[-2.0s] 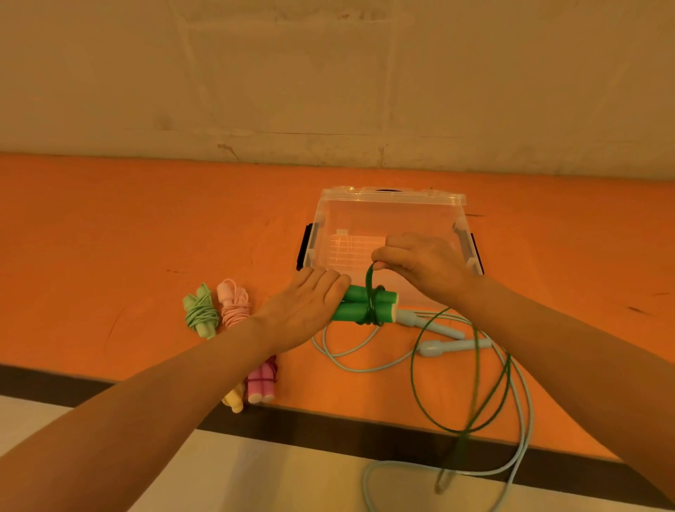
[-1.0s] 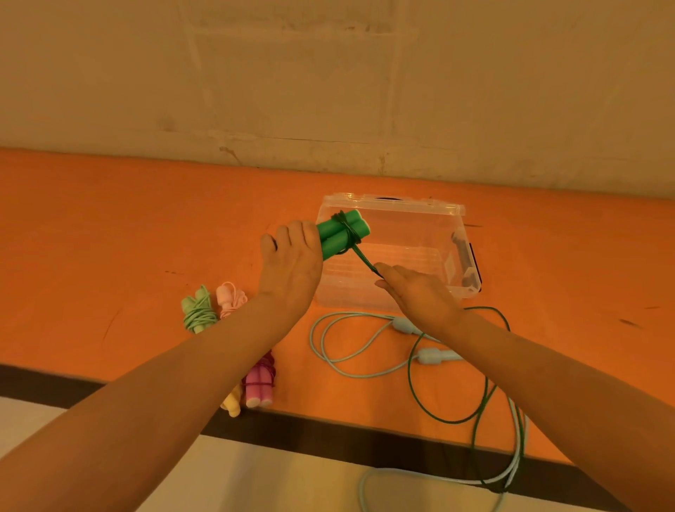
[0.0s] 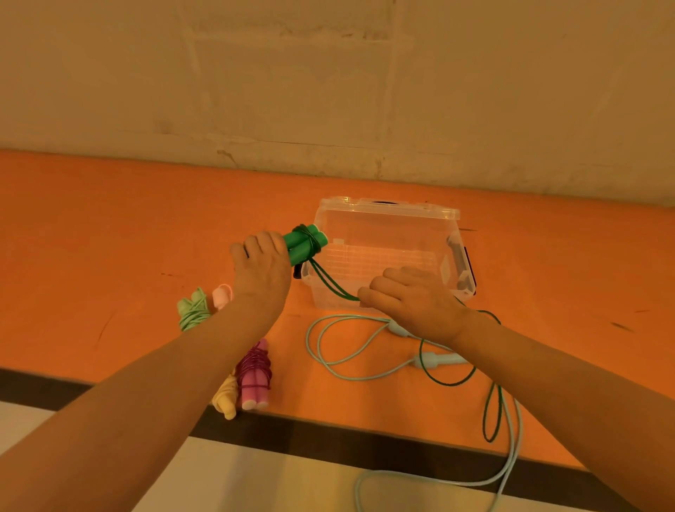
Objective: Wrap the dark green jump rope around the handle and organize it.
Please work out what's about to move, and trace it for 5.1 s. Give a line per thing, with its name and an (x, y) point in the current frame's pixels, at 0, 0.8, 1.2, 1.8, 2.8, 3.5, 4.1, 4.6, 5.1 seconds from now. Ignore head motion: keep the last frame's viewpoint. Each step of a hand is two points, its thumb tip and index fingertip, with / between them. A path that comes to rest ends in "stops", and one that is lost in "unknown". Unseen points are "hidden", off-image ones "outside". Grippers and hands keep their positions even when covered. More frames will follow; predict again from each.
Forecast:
dark green jump rope: (305, 243) (386, 301) (361, 273) (347, 257) (331, 251) (297, 226) (337, 272) (382, 327) (374, 299)
left hand: (274, 252)/(274, 247) (341, 282)/(354, 273) (323, 267)/(332, 249) (322, 280)/(312, 242) (320, 280)/(290, 254) (303, 253)/(263, 235) (326, 305)/(299, 274) (363, 331)/(352, 295) (359, 306)/(345, 271)
right hand: (365, 288)/(361, 286) (403, 241)/(399, 240) (405, 247)/(394, 238) (413, 292)/(382, 271) (376, 314)/(368, 293) (383, 287)/(387, 279) (369, 276)/(369, 267) (385, 268)/(388, 266) (404, 270)/(398, 269)

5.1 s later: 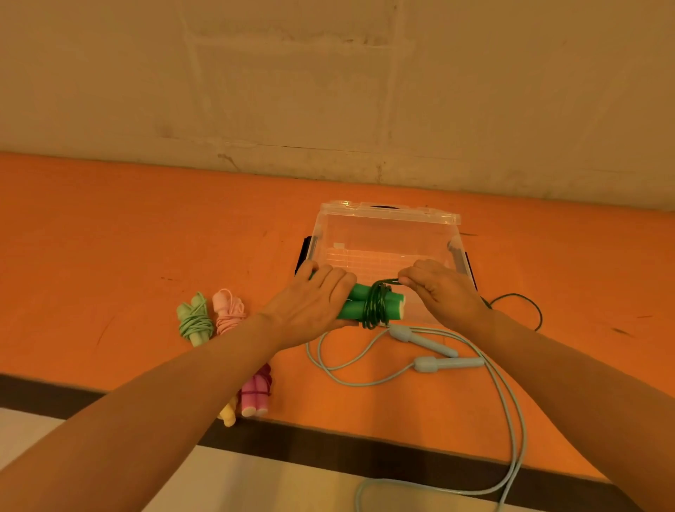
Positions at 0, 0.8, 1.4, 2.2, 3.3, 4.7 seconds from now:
dark green jump rope: (374, 305) (336, 250) (352, 289) (381, 331) (351, 272) (359, 321)
left hand: (360, 313)/(346, 277) (330, 280)/(299, 258) (339, 309)/(320, 276) (368, 333)/(363, 298) (340, 289)/(319, 254) (344, 334)/(339, 289)
right hand: (405, 276)/(399, 275) (389, 296)/(387, 287) (356, 301)/(361, 294) (381, 289)/(385, 282) (383, 312)/(372, 289) (370, 284)/(363, 279)

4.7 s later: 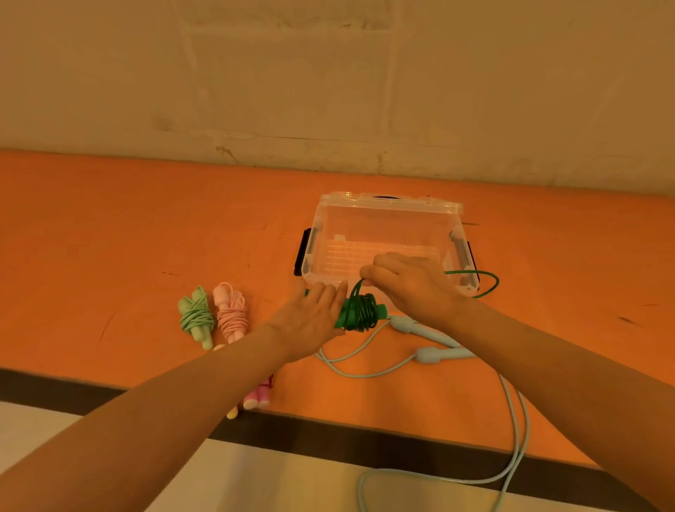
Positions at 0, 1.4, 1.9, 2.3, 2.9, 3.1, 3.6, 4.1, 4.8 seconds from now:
dark green jump rope: (360, 312) (382, 274) (341, 241) (314, 225) (338, 259) (356, 286) (378, 301) (379, 295) (369, 301)
left hand: (345, 326)/(339, 281) (355, 288)/(356, 248) (324, 266)/(313, 234) (301, 249)/(286, 226) (316, 285)/(311, 253) (325, 305)/(332, 268) (356, 309)/(365, 274) (357, 304)/(369, 266) (348, 307)/(360, 274)
right hand: (370, 275)/(363, 271) (397, 282)/(393, 274) (385, 294)/(381, 281) (399, 300)/(375, 272) (350, 280)/(339, 282) (358, 257)/(356, 256) (375, 268)/(368, 266) (383, 264)/(373, 266) (384, 263)/(367, 245)

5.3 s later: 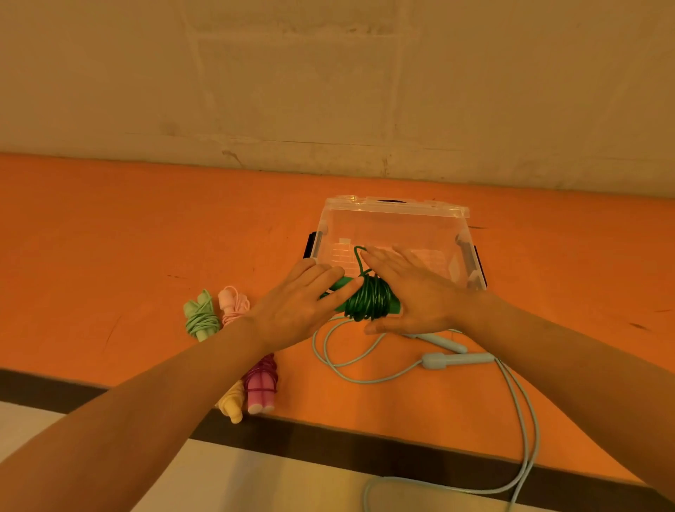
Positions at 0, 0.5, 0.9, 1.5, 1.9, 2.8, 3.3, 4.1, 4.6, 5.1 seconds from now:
dark green jump rope: (368, 298) (361, 298) (365, 291) (362, 282) (367, 271) (367, 270) (357, 266) (362, 276) (357, 272) (359, 286)
left hand: (338, 296)/(358, 274) (325, 284)/(358, 278) (349, 290)/(346, 261) (367, 286)/(362, 233) (362, 272)/(358, 272) (366, 241)/(361, 260) (351, 241)/(335, 245) (345, 260)/(333, 258) (347, 247)/(336, 244) (355, 269)/(345, 257)
right hand: (362, 328)/(360, 245) (357, 316)/(350, 254) (382, 304)/(367, 264) (378, 294)/(366, 249) (375, 279)/(380, 224) (382, 276)/(375, 240) (367, 269)/(361, 237) (374, 287)/(386, 267) (347, 275)/(366, 262) (371, 273)/(374, 268)

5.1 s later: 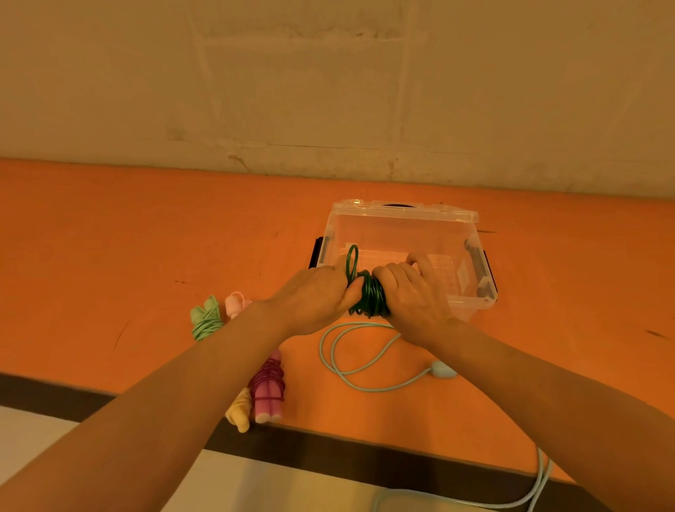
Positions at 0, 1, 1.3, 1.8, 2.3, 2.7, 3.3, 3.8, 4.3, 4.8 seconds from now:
dark green jump rope: (368, 295) (359, 315) (359, 317) (366, 317) (355, 304) (361, 296) (352, 294) (353, 289) (356, 284) (364, 283)
left hand: (365, 278)/(354, 265) (356, 269)/(351, 292) (363, 271)/(349, 296) (354, 276)/(352, 292) (351, 264)/(342, 264) (365, 254)/(347, 268) (363, 222)/(346, 267) (367, 208)/(352, 258) (340, 269)/(351, 270) (357, 271)/(361, 265)
right hand: (380, 281)/(384, 276) (375, 285)/(371, 286) (373, 286)/(371, 290) (374, 284)/(375, 288) (341, 325)/(358, 284) (356, 304)/(360, 268) (330, 315)/(341, 265) (332, 285)/(356, 286) (352, 276)/(360, 262) (353, 282)/(364, 261)

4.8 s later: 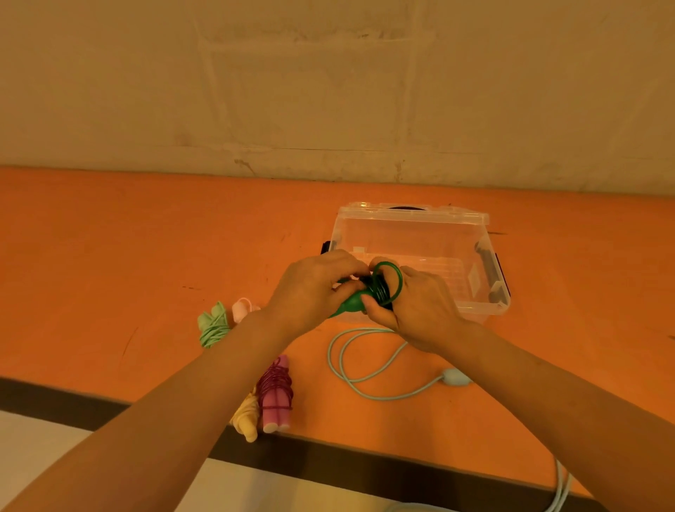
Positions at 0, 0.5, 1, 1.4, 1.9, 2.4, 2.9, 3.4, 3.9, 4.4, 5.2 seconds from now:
dark green jump rope: (372, 291) (377, 294) (374, 308) (374, 309) (370, 300) (368, 289) (367, 287) (370, 289) (385, 304) (381, 303) (376, 291)
left hand: (365, 279)/(369, 272) (364, 281)/(368, 276) (361, 295)/(368, 296) (360, 302)/(364, 299) (342, 288)/(353, 275) (344, 283)/(352, 276) (344, 262)/(353, 256) (342, 268)/(355, 259) (362, 272)/(365, 276) (365, 260)/(356, 268) (361, 276)/(366, 271)
right hand: (361, 291)/(372, 268) (370, 287)/(379, 275) (369, 291)/(374, 284) (378, 289)/(381, 281) (361, 288)/(361, 292) (363, 255)/(376, 268) (364, 265)/(369, 271) (367, 263)/(370, 270) (377, 279)/(358, 268) (379, 291)/(373, 278) (375, 281)/(374, 269)

